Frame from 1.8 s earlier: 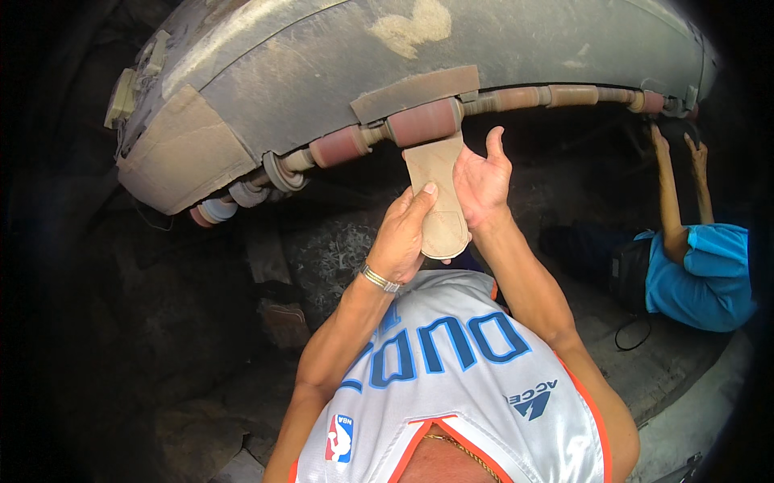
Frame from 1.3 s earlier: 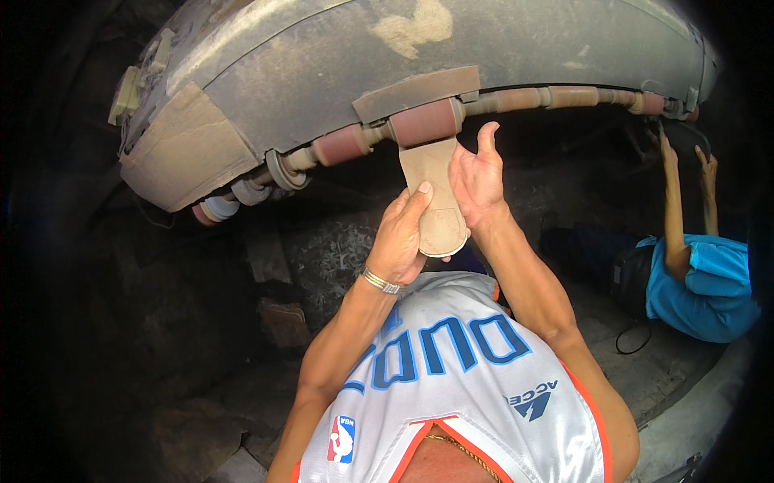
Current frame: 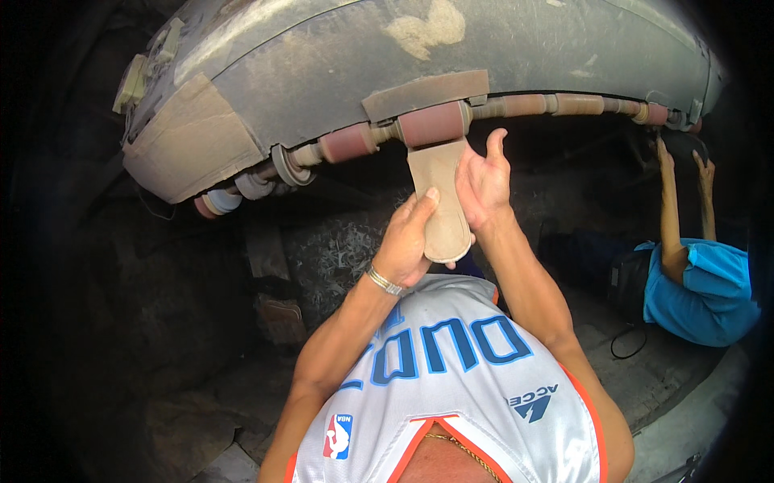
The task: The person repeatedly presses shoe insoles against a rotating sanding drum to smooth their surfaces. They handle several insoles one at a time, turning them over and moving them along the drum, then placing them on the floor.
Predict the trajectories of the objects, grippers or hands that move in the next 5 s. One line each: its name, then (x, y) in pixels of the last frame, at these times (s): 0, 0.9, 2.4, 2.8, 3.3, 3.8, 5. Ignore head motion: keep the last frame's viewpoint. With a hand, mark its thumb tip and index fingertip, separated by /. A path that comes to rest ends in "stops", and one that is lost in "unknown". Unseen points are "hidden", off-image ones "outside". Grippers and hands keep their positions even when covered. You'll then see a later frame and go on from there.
tan and white shoe insole: (441, 196) (455, 197) (437, 171) (448, 172) (477, 174) (485, 199) (476, 189)
left hand: (432, 191)/(453, 197) (451, 197)/(465, 199) (398, 178)/(404, 176) (402, 172)/(404, 169) (425, 166)/(429, 158) (427, 168)/(437, 160) (416, 160)/(424, 152)
right hand: (512, 127)/(438, 121) (518, 142)/(439, 140) (448, 165)/(451, 161) (461, 165)/(463, 161) (510, 181)/(512, 171) (514, 219)/(524, 196) (503, 207)/(505, 179)

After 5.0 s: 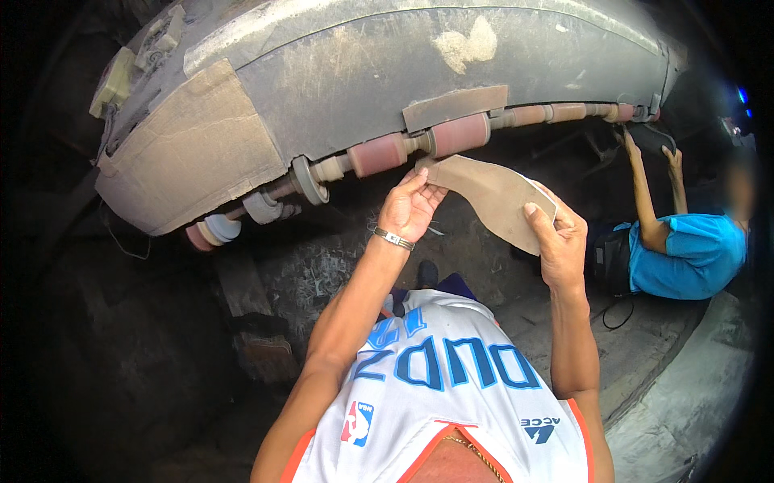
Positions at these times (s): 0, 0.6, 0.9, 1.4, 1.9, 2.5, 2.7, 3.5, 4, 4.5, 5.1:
tan and white shoe insole: (490, 193) (493, 222) (493, 218) (495, 207) (449, 244) (454, 223) (449, 224) (432, 223) (416, 188) (412, 194) (421, 182)
left hand: (422, 170)/(427, 163) (438, 174)/(447, 165) (434, 172)/(442, 166) (432, 168)/(440, 159) (445, 180)/(452, 174) (475, 217)/(439, 177) (469, 230)/(435, 181) (451, 237)/(424, 181) (419, 216)/(425, 163) (421, 212)/(415, 163) (421, 214)/(407, 181)
right hand: (528, 206)/(523, 182) (528, 262)/(530, 233) (531, 251)/(528, 223) (538, 230)/(529, 201) (477, 242)/(474, 211) (431, 163)/(432, 173) (440, 164)/(435, 168) (442, 167)/(437, 168) (451, 177)/(448, 173) (432, 162)/(430, 172) (446, 172)/(443, 171)

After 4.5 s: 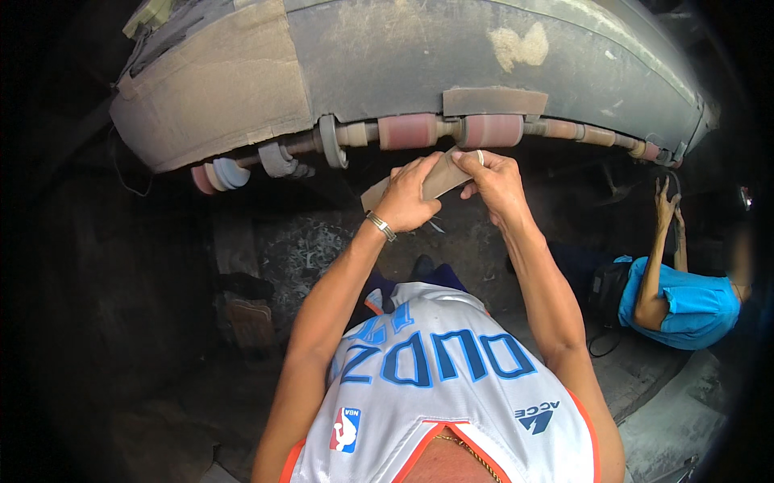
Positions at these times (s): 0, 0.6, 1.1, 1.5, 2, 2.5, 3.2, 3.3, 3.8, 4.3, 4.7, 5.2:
tan and white shoe insole: (429, 181) (441, 171) (431, 164) (449, 163) (447, 161) (462, 165) (454, 163) (460, 164) (479, 169) (482, 179) (487, 176) (518, 203)
left hand: (434, 202)/(438, 151) (434, 203)/(427, 167) (426, 161)/(440, 158) (437, 157)/(450, 153) (431, 155)/(444, 151) (444, 155)/(461, 155) (436, 149)/(448, 148) (440, 152)/(454, 150) (464, 163)/(485, 161) (434, 152)/(448, 147) (430, 149)/(440, 143) (462, 175)/(466, 162)
right hand: (457, 153)/(452, 163) (468, 166)/(465, 165) (457, 158)/(452, 162) (467, 163)/(463, 159) (461, 158)/(455, 156) (475, 166)/(471, 158) (465, 160)/(459, 154) (470, 165)/(466, 157) (494, 181)/(494, 163) (505, 192)/(503, 177) (524, 182)/(519, 168) (577, 223)/(567, 208)

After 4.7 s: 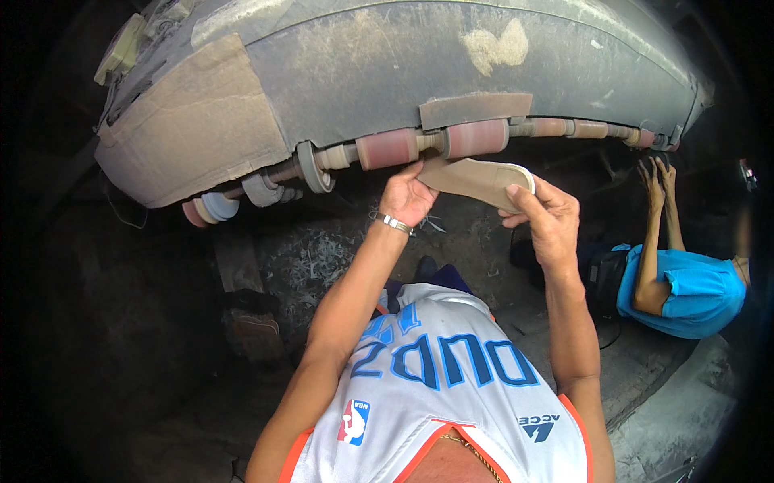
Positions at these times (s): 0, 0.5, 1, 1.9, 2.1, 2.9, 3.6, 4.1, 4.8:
tan and white shoe insole: (476, 181) (508, 208) (483, 188) (499, 232) (476, 241) (448, 230) (426, 192) (421, 184) (421, 181)
left hand: (418, 157)/(428, 149) (450, 183)/(454, 169) (430, 168)/(434, 158) (457, 185)/(461, 171) (465, 193)/(467, 178) (461, 256)/(429, 195) (414, 214)/(419, 162) (414, 201)/(422, 157) (372, 192)/(378, 187)
right hand: (513, 188)/(507, 173) (570, 227)/(559, 211) (540, 195)/(528, 184) (542, 287)/(536, 263) (501, 311)/(498, 271) (453, 170)/(449, 175) (461, 176)/(456, 177) (465, 163)/(457, 171) (461, 167)/(453, 169)

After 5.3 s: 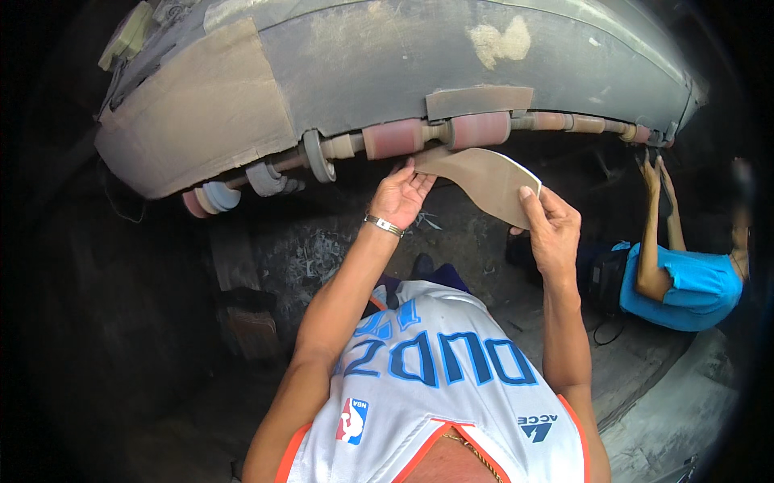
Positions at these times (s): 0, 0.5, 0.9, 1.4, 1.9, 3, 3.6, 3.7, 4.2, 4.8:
tan and white shoe insole: (479, 178) (525, 221) (484, 183) (510, 202) (470, 242) (420, 207) (449, 164) (458, 165) (501, 177) (470, 191)
left hand: (411, 163)/(412, 158) (463, 170)/(472, 160) (418, 151)/(424, 148) (443, 159)/(450, 152) (465, 169)/(467, 163) (377, 234)/(385, 217) (383, 143)/(385, 134) (390, 141)/(392, 132) (442, 161)/(447, 153) (486, 231)/(484, 211)
right hand: (525, 188)/(515, 182) (563, 269)/(560, 251) (515, 196)/(509, 187) (549, 224)/(542, 208) (482, 200)/(484, 179) (466, 173)/(462, 174) (479, 179)/(478, 175) (487, 181)/(487, 175) (551, 191)/(550, 181) (491, 207)/(483, 195)

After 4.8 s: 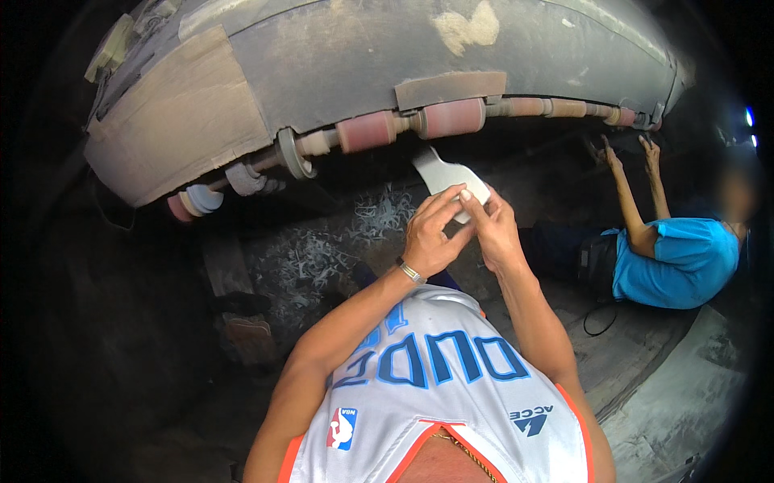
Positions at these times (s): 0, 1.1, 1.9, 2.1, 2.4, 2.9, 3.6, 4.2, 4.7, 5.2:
tan and white shoe insole: (450, 180) (459, 162) (453, 219) (454, 224) (449, 209) (422, 191) (450, 159) (490, 200) (454, 210) (445, 206)
left hand: (469, 219)/(465, 200) (397, 137)/(402, 131) (447, 160)/(450, 151) (444, 169)/(443, 161) (463, 259)/(471, 242) (396, 224)/(404, 215) (389, 154)/(394, 147) (439, 153)/(447, 145) (447, 175)/(445, 159) (478, 259)/(446, 218)
right hand: (471, 194)/(464, 183) (484, 163)/(479, 157) (473, 269)/(474, 239) (451, 168)/(451, 162) (424, 145)/(431, 161) (450, 150)/(446, 158) (489, 168)/(483, 172) (530, 261)/(525, 254) (449, 165)/(445, 163) (436, 149)/(437, 152)

